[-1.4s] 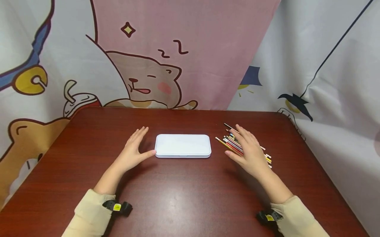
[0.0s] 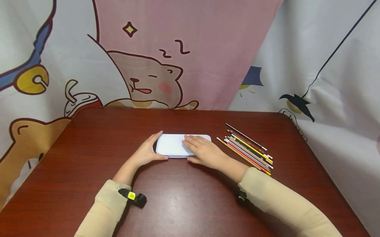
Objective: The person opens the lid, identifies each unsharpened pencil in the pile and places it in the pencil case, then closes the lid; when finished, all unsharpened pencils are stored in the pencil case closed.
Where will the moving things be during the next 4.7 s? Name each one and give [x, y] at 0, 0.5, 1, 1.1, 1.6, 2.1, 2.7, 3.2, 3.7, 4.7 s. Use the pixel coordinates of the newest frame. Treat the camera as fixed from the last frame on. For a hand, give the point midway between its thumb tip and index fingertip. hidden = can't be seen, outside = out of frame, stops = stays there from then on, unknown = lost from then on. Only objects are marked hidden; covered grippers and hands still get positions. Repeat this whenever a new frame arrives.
right hand: [189, 150] [187, 150] [187, 149] [187, 149] [187, 150] [186, 150] [187, 150] [190, 152] [197, 150] [200, 142]

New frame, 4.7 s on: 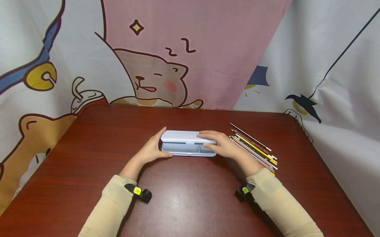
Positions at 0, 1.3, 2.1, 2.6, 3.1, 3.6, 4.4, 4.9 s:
white pencil case: [189, 143] [189, 137] stops
right hand: [204, 141] [206, 118] [206, 114] [215, 113] [234, 119] [255, 131] [276, 143] [275, 148]

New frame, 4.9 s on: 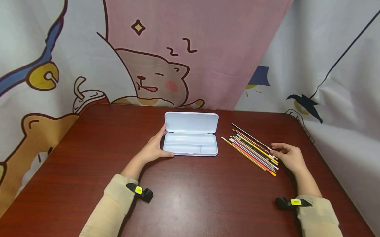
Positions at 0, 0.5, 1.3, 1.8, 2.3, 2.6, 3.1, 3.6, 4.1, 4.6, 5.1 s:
black unsharpened pencil: [251, 136] [251, 136] [255, 134] [248, 132] [226, 135] [213, 135] [199, 136] [192, 137] [189, 137] stops
right hand: [277, 148] [276, 148] [283, 144] [277, 140] [256, 139] [242, 137] [226, 136] [219, 137] [215, 137] [214, 138] [217, 138]

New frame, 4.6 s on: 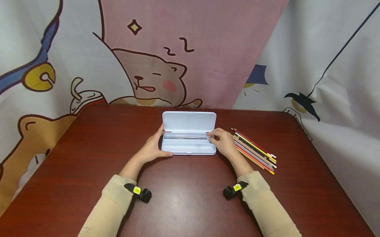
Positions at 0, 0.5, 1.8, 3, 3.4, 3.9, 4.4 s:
yellow unsharpened pencil: [242, 153] [242, 153] [242, 153] [241, 153] [240, 155] [241, 148] [226, 146]
right hand: [212, 137] [215, 138] [254, 158] [263, 167] [265, 164] [268, 160] [252, 154]

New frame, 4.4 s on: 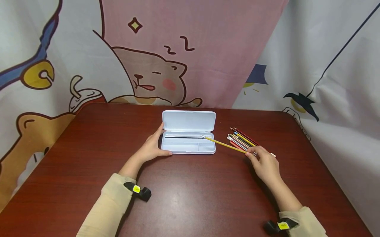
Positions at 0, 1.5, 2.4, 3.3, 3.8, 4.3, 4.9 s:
yellow unsharpened pencil: [226, 145] [187, 138] stops
right hand: [251, 153] [211, 139] [210, 139] [226, 146] [246, 154] [258, 159] [259, 161]

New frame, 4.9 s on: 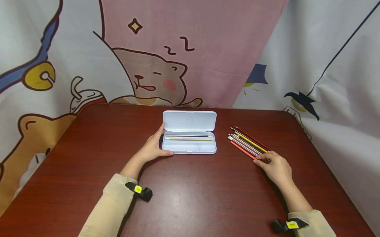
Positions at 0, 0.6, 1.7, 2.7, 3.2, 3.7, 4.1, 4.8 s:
orange unsharpened pencil: [252, 157] [248, 153] [214, 141] [191, 139] [189, 140] stops
right hand: [260, 160] [257, 157] [222, 142] [199, 139] [197, 140] [197, 140] [196, 139] [214, 140]

